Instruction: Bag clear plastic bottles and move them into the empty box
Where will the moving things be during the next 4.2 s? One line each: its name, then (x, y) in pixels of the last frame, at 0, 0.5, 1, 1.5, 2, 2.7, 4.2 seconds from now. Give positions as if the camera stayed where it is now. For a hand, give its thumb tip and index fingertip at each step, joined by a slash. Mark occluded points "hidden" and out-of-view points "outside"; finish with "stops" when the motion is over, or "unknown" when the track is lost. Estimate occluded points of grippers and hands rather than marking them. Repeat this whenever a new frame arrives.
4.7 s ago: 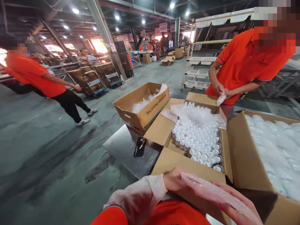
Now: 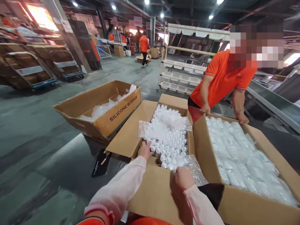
bubble wrap bag: (192, 170) (192, 176) (192, 182) (198, 192) (191, 181) (181, 179) (175, 215)
clear plastic bottle: (152, 148) (150, 150) (179, 202) (172, 198) (175, 188) (173, 188) (173, 224)
left hand: (152, 152)/(151, 143) (152, 149)/(148, 143) (186, 193)/(190, 192) (179, 197)/(182, 192) (176, 190)/(177, 190) (181, 188)/(178, 187) unknown

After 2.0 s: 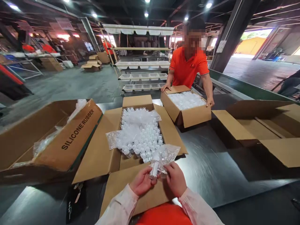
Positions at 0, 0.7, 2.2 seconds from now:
bubble wrap bag: (166, 156) (156, 159) (154, 187)
clear plastic bottle: (155, 169) (153, 170) (154, 194)
right hand: (168, 172)/(162, 167) (156, 182)/(150, 177) (158, 193)/(155, 182)

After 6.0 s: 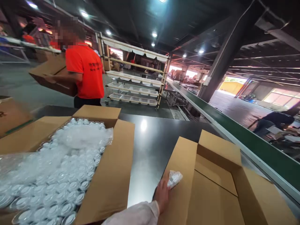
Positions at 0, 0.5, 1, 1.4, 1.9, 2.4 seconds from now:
bubble wrap bag: (174, 179) (148, 177) (160, 187) (153, 198) (134, 224) (129, 217)
clear plastic bottle: (174, 179) (148, 179) (160, 188) (153, 199) outside (130, 219)
empty cardboard box: (218, 187) (175, 181) (158, 183) (162, 190) (159, 185) (159, 185)
left hand: (168, 186)/(169, 178) (139, 192)/(141, 181) (145, 201)/(148, 187) (144, 210)/(145, 192) (136, 221)/outside outside

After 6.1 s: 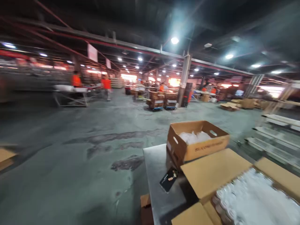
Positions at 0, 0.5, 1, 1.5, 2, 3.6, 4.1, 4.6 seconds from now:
bubble wrap bag: hidden hidden hidden hidden hidden hidden (269, 218) outside

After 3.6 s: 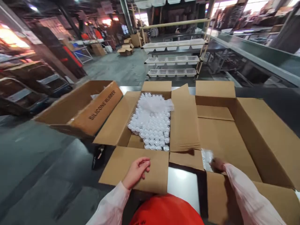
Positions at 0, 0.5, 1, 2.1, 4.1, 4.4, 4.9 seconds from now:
bubble wrap bag: hidden (136, 110) (123, 162) (144, 157) (137, 162) (136, 166) (123, 191)
clear plastic bottle: hidden hidden hidden (144, 140) (144, 169) (144, 171) (139, 181)
left hand: (150, 162)/(150, 161) (142, 119)/(141, 119) (139, 151)/(144, 150) (145, 142)/(143, 140) (153, 157)/(152, 161) (151, 158)/(152, 159) unknown

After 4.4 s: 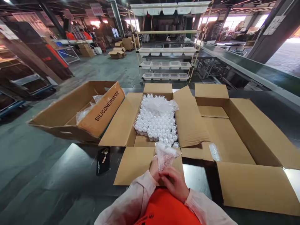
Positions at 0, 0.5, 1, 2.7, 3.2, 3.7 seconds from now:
bubble wrap bag: (166, 156) (168, 174) (173, 150) hidden (225, 145) (225, 145)
clear plastic bottle: (163, 165) (166, 172) (175, 162) hidden hidden hidden
right hand: (163, 177)/(159, 176) (175, 180)/(169, 159) (181, 151)/(180, 153) unknown

